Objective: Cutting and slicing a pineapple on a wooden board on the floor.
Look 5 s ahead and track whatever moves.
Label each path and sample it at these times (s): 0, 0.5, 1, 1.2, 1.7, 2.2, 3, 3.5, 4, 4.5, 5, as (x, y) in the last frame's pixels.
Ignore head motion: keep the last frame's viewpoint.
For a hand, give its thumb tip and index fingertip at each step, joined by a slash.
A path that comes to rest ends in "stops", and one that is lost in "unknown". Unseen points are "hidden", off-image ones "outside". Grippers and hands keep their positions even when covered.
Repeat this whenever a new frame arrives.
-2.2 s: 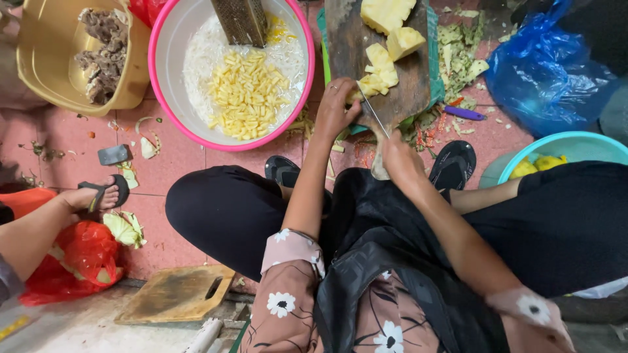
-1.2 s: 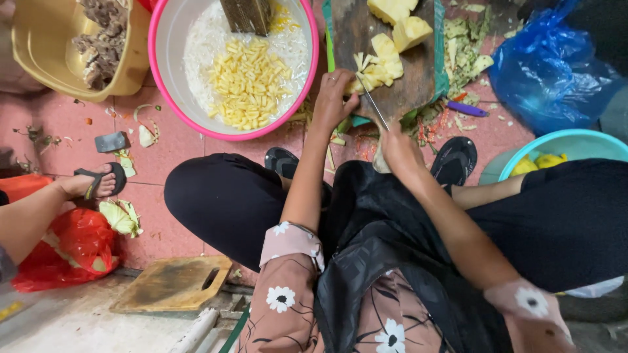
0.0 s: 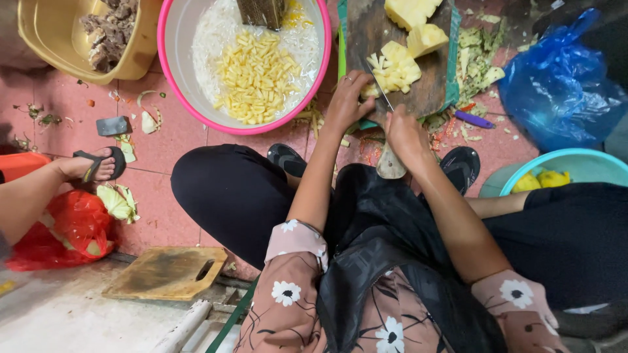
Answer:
yellow-handled kitchen knife: (387, 100) (400, 117) (389, 110) (394, 120) (391, 113) (384, 109) (395, 122) (390, 128) (391, 110) (404, 95) (400, 103)
flat pineapple slice: (400, 58) (400, 58) (400, 58) (400, 58) (400, 58) (400, 58) (400, 58) (404, 49) (407, 40) (364, 79) (371, 81)
left hand: (374, 99)/(373, 81) (374, 98)/(370, 83) (373, 99)/(370, 84) (372, 96)/(370, 82) (370, 95)/(366, 82) (370, 96)/(366, 81) (371, 59)/(370, 41) (397, 33)/(391, 29) (392, 53)/(395, 28) (359, 85)/(348, 76) (359, 91)/(361, 78)
right hand: (390, 118)/(398, 121) (407, 143)/(417, 148) (392, 126)/(400, 130) (402, 143)/(413, 142) (400, 133)/(409, 138) (385, 124)/(393, 128) (402, 141)/(411, 145) (393, 144)/(405, 147) (398, 127)/(408, 131) (407, 116)/(413, 124) (404, 125)/(412, 133)

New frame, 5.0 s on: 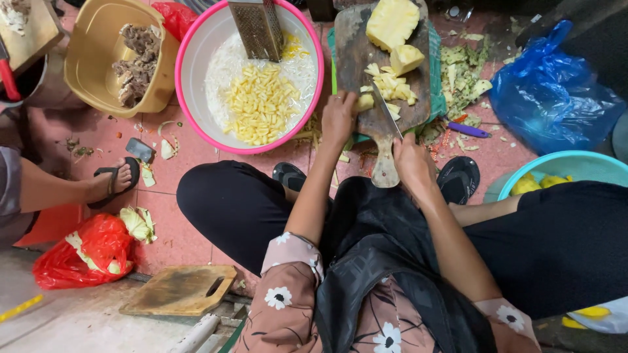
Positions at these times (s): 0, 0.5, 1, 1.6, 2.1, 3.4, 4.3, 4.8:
yellow-handled kitchen knife: (391, 121) (388, 122) (390, 121) (390, 116) (379, 120) (375, 131) (386, 155) (404, 161)
flat pineapple slice: (363, 102) (365, 107) (360, 107) (364, 100) (361, 111) (359, 116) (359, 106) (354, 100)
left hand: (355, 113)/(355, 100) (359, 114)/(358, 110) (363, 117)/(354, 105) (355, 103)/(353, 92) (360, 111)/(347, 105) (359, 119)/(346, 103) (360, 110)/(346, 96) (351, 101)/(344, 84)
right hand: (396, 141)/(406, 148) (391, 140)/(401, 145) (392, 140)/(400, 146) (397, 144)/(402, 121) (389, 150)/(386, 120) (384, 151)/(382, 126) (402, 185)/(397, 158) (425, 178)/(425, 157)

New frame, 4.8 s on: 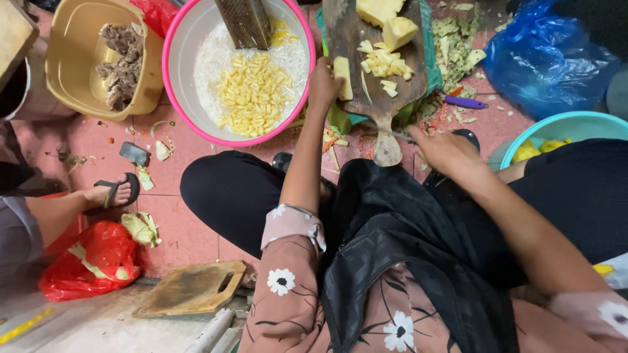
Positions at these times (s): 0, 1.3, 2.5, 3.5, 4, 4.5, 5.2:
yellow-handled kitchen knife: (397, 135) (376, 93) (377, 91) (376, 94) (379, 107) (372, 102) (372, 110)
flat pineapple slice: (342, 78) (357, 82) (359, 78) (363, 77) (364, 78) (365, 80) (358, 83)
left hand: (339, 81)/(330, 65) (351, 94)/(352, 75) (350, 89)/(354, 71) (354, 95)/(351, 74) (356, 93)/(354, 77) (353, 95)/(355, 80) (350, 97)/(345, 82)
right hand: (420, 150)/(418, 129) (387, 128)/(380, 99) (389, 128)/(380, 99) (386, 129)/(379, 101) (392, 143)/(384, 116) (385, 136)/(377, 107) (387, 140)/(378, 112)

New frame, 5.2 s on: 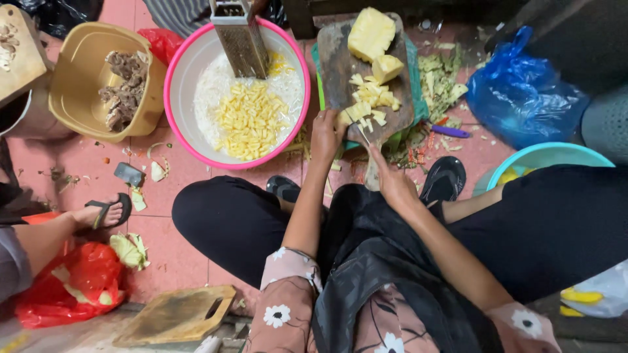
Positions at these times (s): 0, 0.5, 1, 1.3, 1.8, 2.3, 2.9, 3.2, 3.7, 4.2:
yellow-handled kitchen knife: (366, 139) (362, 131) (368, 139) (359, 134) (362, 134) (355, 135) (351, 137) (356, 141) (440, 103) (401, 132)
pile of chopped pineapple: (373, 96) (373, 96) (373, 96) (373, 96) (373, 96) (373, 96) (373, 96) (373, 96) (368, 108) (378, 98)
left hand: (345, 126)/(340, 113) (346, 126)/(343, 113) (341, 121)/(339, 107) (343, 124)/(341, 114) (342, 123)/(339, 118) (341, 121)/(338, 118) (340, 126)/(338, 123) (339, 122)/(337, 120) (376, 139)/(351, 88) (382, 111)/(368, 81)
right hand: (381, 168)/(371, 142) (376, 164)/(367, 141) (381, 172)/(376, 145) (373, 166)/(363, 141) (376, 169)/(367, 144) (371, 169)/(362, 145) (368, 164)/(356, 140) (374, 172)/(366, 148) (435, 127)/(459, 110) (402, 151)/(410, 150)

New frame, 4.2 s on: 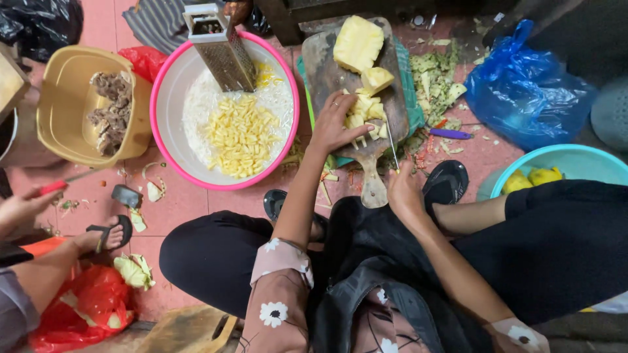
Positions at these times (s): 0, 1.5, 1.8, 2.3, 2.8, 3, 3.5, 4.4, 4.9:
yellow-handled kitchen knife: (392, 149) (411, 118) (398, 111) (380, 118) stops
pile of chopped pineapple: (367, 115) (344, 123) (344, 123) (332, 127) (314, 142) (262, 149) (183, 132) hidden hidden
white shreds and pineapple mixture: (238, 126) (238, 126) (238, 126) (238, 126) (238, 126) (238, 126) (238, 126) (238, 138) (207, 141)
left hand: (371, 129)/(355, 98) (335, 135)/(302, 109) (334, 135)/(303, 110) (297, 133)/(295, 116) (291, 145)/(291, 130) (253, 146)/(255, 137) (172, 133)/(186, 120) (187, 137)/(200, 148) (192, 141)/(192, 144)
right hand: (394, 170)/(402, 167) (412, 133)/(414, 133) (398, 131)/(406, 119) (354, 133)/(361, 116) (312, 128)/(315, 115) (260, 132)/(263, 123) (166, 61)/(157, 63) (275, 100)/(274, 111) (211, 110)/(219, 122)

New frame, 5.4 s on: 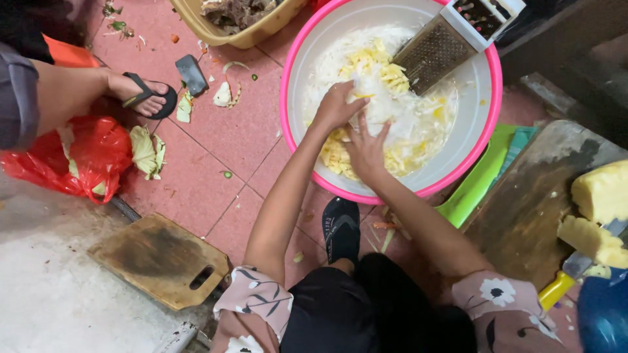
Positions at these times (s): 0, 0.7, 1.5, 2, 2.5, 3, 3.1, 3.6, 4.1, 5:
yellow-handled kitchen knife: (571, 273) (571, 273) (571, 273) (571, 273) (571, 273) (571, 273) (571, 273) (571, 273) (571, 273) (592, 262)
white shreds and pineapple mixture: (381, 113) (377, 107) (363, 115) (371, 112) (380, 101) stops
left hand: (363, 102)/(353, 86) (346, 148)/(336, 129) (356, 97)/(355, 73) (358, 137)/(339, 106) (352, 143)/(352, 105) (347, 100)/(343, 97) (352, 88)/(352, 89) (355, 91)/(363, 81) (391, 107)/(395, 88) (573, 233)/(602, 220)
right hand: (354, 153)/(346, 139) (368, 151)/(373, 130) (343, 133)/(348, 113) (347, 104)/(350, 85) (354, 131)/(356, 106) (374, 92)/(371, 92) (378, 78)/(376, 83) (390, 115)/(385, 109) (451, 187)/(454, 175) (584, 277)/(586, 270)

